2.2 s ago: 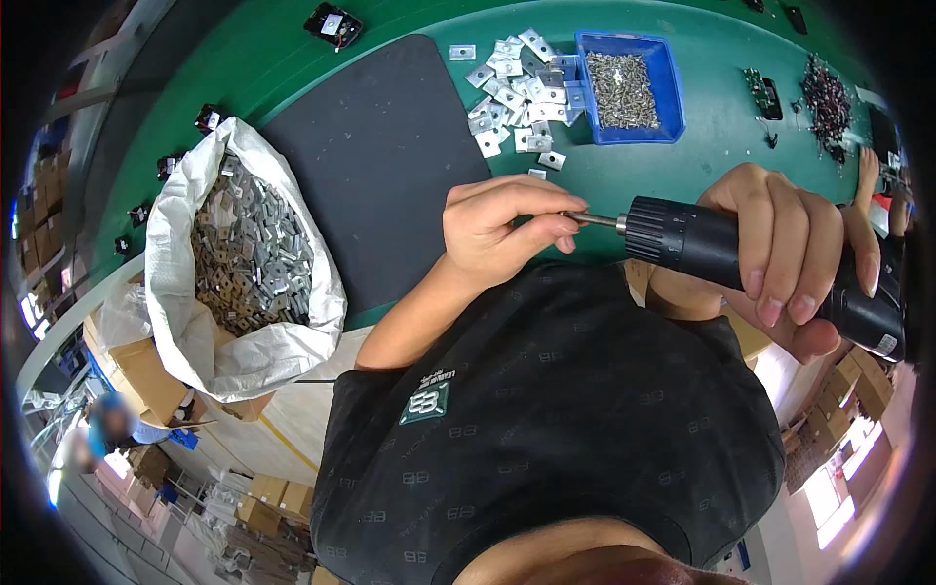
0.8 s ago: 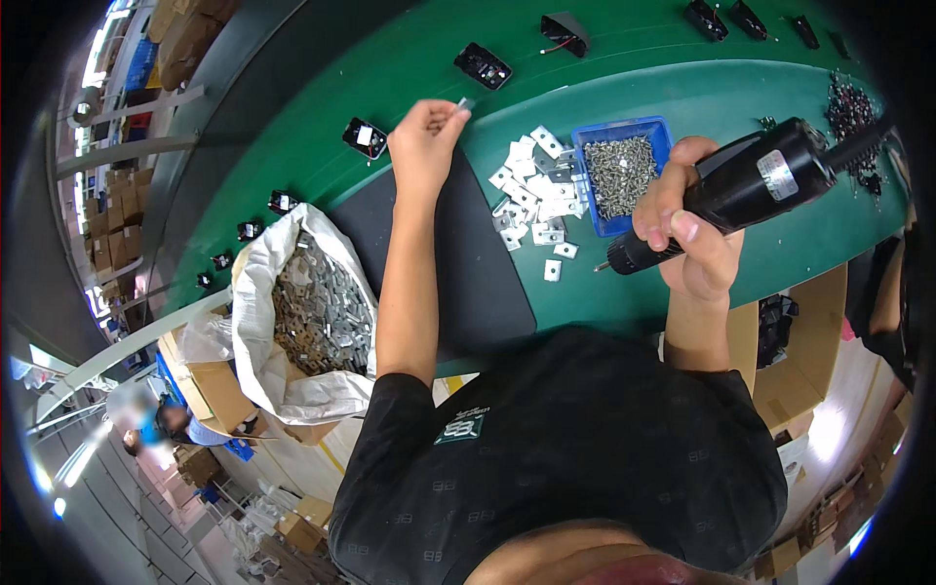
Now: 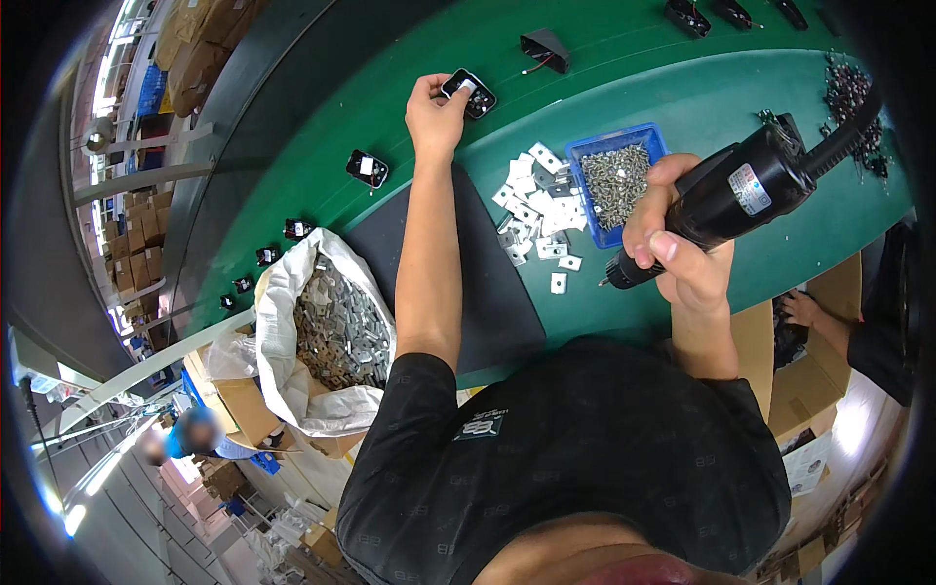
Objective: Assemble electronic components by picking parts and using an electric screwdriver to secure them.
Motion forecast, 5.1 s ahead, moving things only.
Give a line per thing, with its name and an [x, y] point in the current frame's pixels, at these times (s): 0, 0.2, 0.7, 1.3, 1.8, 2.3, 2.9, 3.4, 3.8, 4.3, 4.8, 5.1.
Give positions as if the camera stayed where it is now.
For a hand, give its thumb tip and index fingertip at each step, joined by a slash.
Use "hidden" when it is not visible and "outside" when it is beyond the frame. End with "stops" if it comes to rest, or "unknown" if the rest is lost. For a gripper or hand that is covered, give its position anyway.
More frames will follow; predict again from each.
black electric screwdriver: [717, 202] [715, 200] [711, 210] [700, 299] [673, 300] [670, 299] [666, 297] [667, 279] [746, 238] [708, 113] [738, 128] [748, 133]
black plastic housing: [469, 94] [469, 94] [463, 102] [529, 275] [528, 288] [527, 287] [521, 296] [525, 297] [428, 203] [406, 165] [392, 171] [392, 171]
black plastic housing: [544, 51] [544, 51] [544, 51] [544, 51] [544, 51] [544, 51] [544, 51] [544, 51] [544, 51] [544, 51] [482, 85] [472, 102]
small metal plate with hole: [467, 88] [466, 91] [456, 100] [489, 293] [491, 301] [495, 297] [500, 299] [507, 299] [399, 233] [390, 174] [382, 191] [382, 191]
small silver screw: [601, 284] [596, 283] [590, 299] [547, 273] [533, 276] [532, 279] [531, 282] hidden hidden hidden hidden hidden
left hand: [464, 91]/[446, 80] [463, 92]/[451, 83] [488, 119]/[445, 76] [585, 283]/[546, 205] [587, 295]/[549, 214] [588, 298]/[552, 212] [588, 300]/[561, 223] [586, 308]/[569, 232] [499, 180]/[448, 129] [457, 143]/[418, 115] [515, 93]/[445, 57] [504, 115]/[448, 68]
right hand: [656, 241]/[652, 168] [652, 238]/[646, 164] [653, 242]/[645, 163] [776, 371]/[808, 288] [733, 365]/[768, 292] unknown

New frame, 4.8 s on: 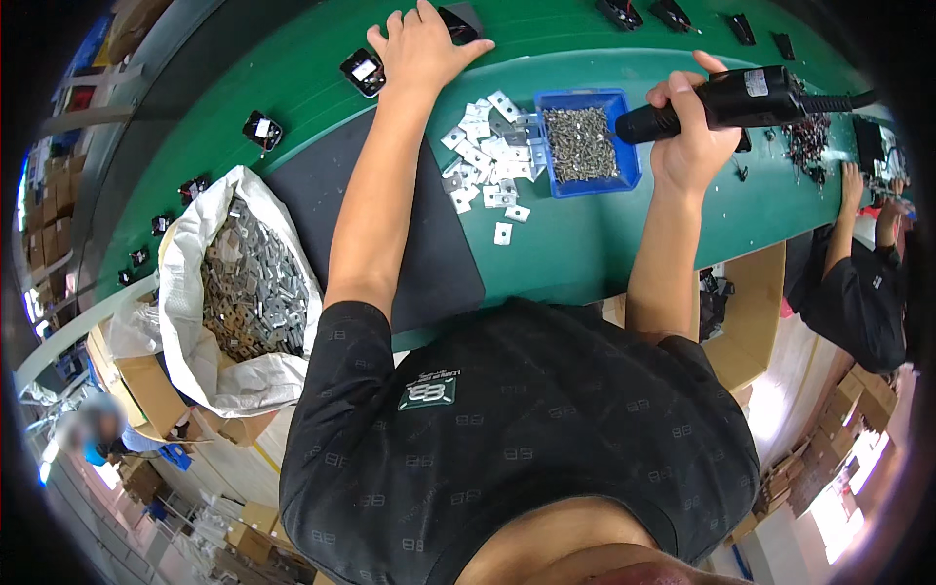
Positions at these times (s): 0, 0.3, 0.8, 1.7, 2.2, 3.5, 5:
black electric screwdriver: [712, 102] [720, 109] [705, 108] [712, 120] [705, 110] [655, 78] [677, 72]
black plastic housing: [458, 25] [446, 35] [423, 186] [415, 183] [411, 181] [404, 174] [420, 179]
small metal plate with hole: hidden hidden hidden hidden [400, 171] [407, 170] [419, 178]
left hand: [486, 40]/outside [472, 57]/[428, 2] [444, 210]/[418, 145] [428, 178]/[427, 166] [390, 179]/[383, 175] [400, 168]/[389, 144] [560, 159]/[550, 150]
right hand: [668, 78]/[689, 53] [689, 86]/[706, 62] [681, 85]/[694, 57] [688, 100]/[697, 67] [687, 89]/[689, 56] [619, 65]/[627, 44] [643, 62]/[645, 38]

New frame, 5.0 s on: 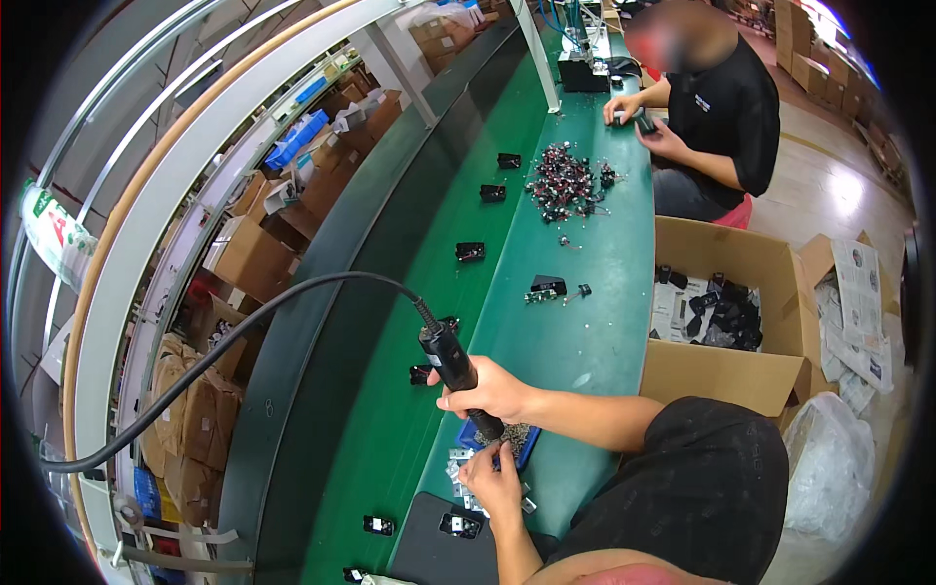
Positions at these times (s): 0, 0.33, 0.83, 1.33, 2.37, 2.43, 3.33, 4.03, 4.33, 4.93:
black electric screwdriver: [459, 377] [465, 375] [487, 401] [504, 447] [430, 456] [425, 465] [420, 488] [415, 503] [419, 471] [468, 378]
black plastic housing: [461, 524] [461, 524] [461, 524] [461, 524] [458, 524] [464, 519] [468, 512] [467, 516] [460, 517] [403, 479]
small metal plate with hole: [456, 524] [456, 524] [456, 524] [456, 524] [455, 523] [460, 519] [463, 513] [462, 517] [455, 517] [401, 478]
left hand: [507, 447]/[501, 448] [504, 460]/[496, 458] [494, 490]/[484, 484] [490, 511]/[485, 506] [478, 527]/[420, 523] [485, 522]/[427, 518] [487, 512]/[442, 504] [488, 512]/[445, 503] [484, 512]/[442, 506] [425, 482]/[377, 475]
right hand: [442, 404]/[435, 385] [447, 410]/[436, 386] [464, 433]/[448, 405] [479, 482]/[458, 445] [412, 460]/[390, 437] [410, 468]/[391, 449] [409, 495]/[391, 477] [414, 510]/[397, 498] [406, 474]/[375, 446] [450, 401]/[443, 377]

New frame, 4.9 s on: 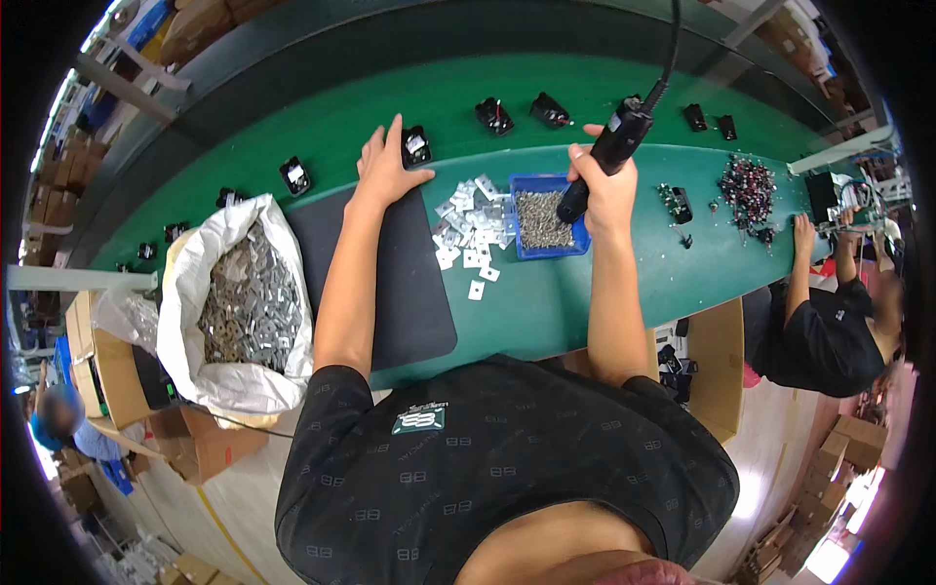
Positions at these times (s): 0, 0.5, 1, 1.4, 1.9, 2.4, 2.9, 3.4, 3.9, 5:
black electric screwdriver: [604, 158] [641, 170] [669, 185] [735, 241] [728, 225] [684, 201] [612, 175] [617, 174] [646, 195] [643, 194]
black plastic housing: [415, 146] [396, 143] stops
black plastic housing: [494, 116] [494, 116] [494, 116] [494, 116] [494, 116] [468, 123] [394, 254] stops
small metal plate with hole: [415, 143] [396, 142] stops
small metal plate with hole: hidden hidden [444, 235] [467, 128] [469, 119] [469, 119] [395, 251] stops
left hand: [423, 170]/[396, 119] [457, 254]/[443, 233] [441, 249]/[439, 240] [462, 139]/[457, 134] [469, 124]/[461, 122] [464, 123]/[459, 109] [382, 257]/[383, 238] [441, 231]/[440, 206] [558, 220]/[554, 200] [563, 228]/[562, 207]
right hand: [571, 149]/[585, 130] [634, 153]/[647, 120] [689, 179]/[703, 133] [775, 259]/[798, 233] [752, 244]/[776, 210] [709, 214]/[732, 166] [607, 170]/[632, 133] [612, 170]/[629, 130] [686, 200]/[695, 148] [686, 199]/[686, 140]

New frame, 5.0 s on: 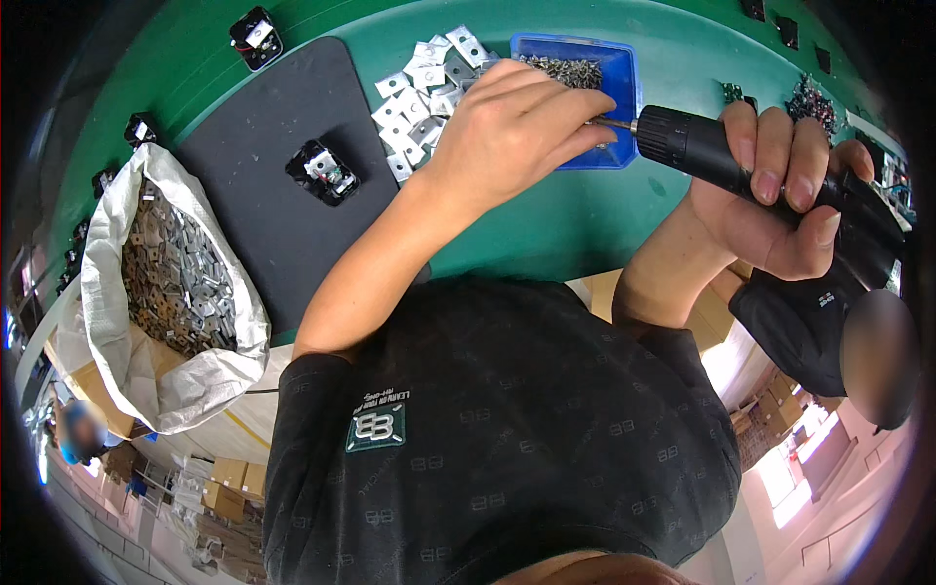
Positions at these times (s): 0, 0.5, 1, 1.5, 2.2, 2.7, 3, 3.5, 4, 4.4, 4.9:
black electric screwdriver: [768, 173] [770, 174] [765, 184] [585, 147] [412, 156] [319, 175] [299, 189] [303, 215] [670, 262] [749, 92] [688, 44]
black plastic housing: [322, 173] [322, 173] [322, 173] [322, 173] [345, 173] [349, 170] [350, 170] [353, 172] [333, 161] [309, 11] [317, 6]
small metal plate with hole: [320, 165] [320, 165] [320, 165] [320, 165] [347, 163] [348, 160] [342, 158] [333, 155] [325, 152] [303, 6] [314, 5]
left hand: [599, 136]/[603, 105] [596, 136]/[593, 107] [579, 146]/[580, 116] [378, 200]/[290, 132] [383, 192]/[333, 130] [384, 189]/[335, 128] [382, 190]/[335, 129] [380, 191]/[340, 128] [367, 176]/[308, 112] [343, 23]/outside [425, 144]/[425, 99]
right hand: [828, 235]/[875, 168] [831, 229]/[878, 166] [820, 236]/[874, 160] [691, 204]/[764, 45] unknown

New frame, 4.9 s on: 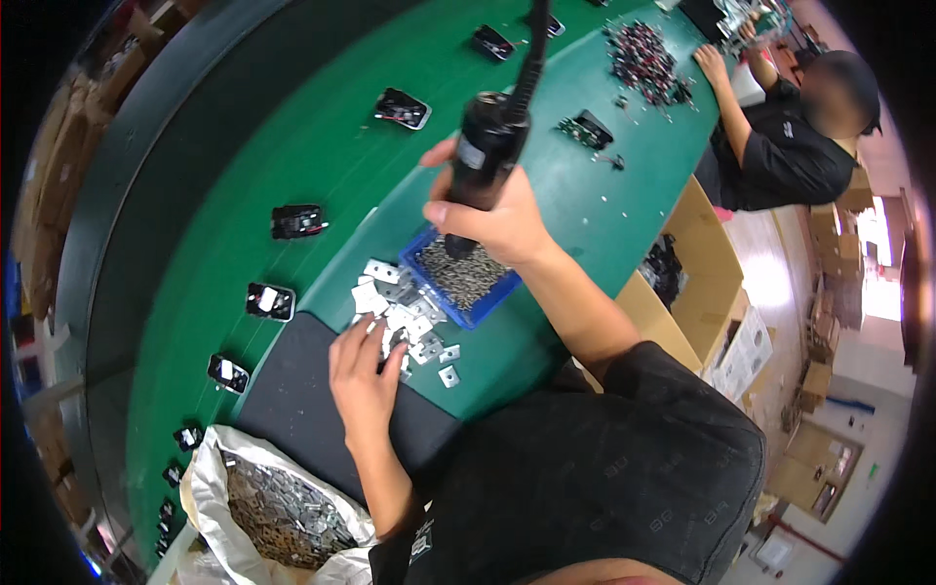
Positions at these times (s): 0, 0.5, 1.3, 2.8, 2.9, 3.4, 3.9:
black electric screwdriver: [480, 173] [528, 168] [558, 157] [519, 161] [529, 165] [530, 161] [596, 196]
black plastic housing: [297, 222] [297, 222] [297, 222] [264, 252] [267, 250] [281, 317] [320, 406]
small metal plate with hole: hidden [383, 349] [317, 300] [260, 246] [263, 244] [279, 302] hidden
left hand: [399, 350]/[378, 324] [389, 356]/[377, 347] [317, 315]/[308, 320] [260, 252]/[243, 252] [260, 250]/[244, 250] [273, 305]/[259, 292] [395, 356]/[367, 334]
right hand: [436, 215]/[435, 159] [466, 209]/[467, 145] [508, 168]/[499, 113] [491, 180]/[466, 131] [494, 182]/[469, 134] [514, 159]/[484, 115] [662, 160]/[623, 108]

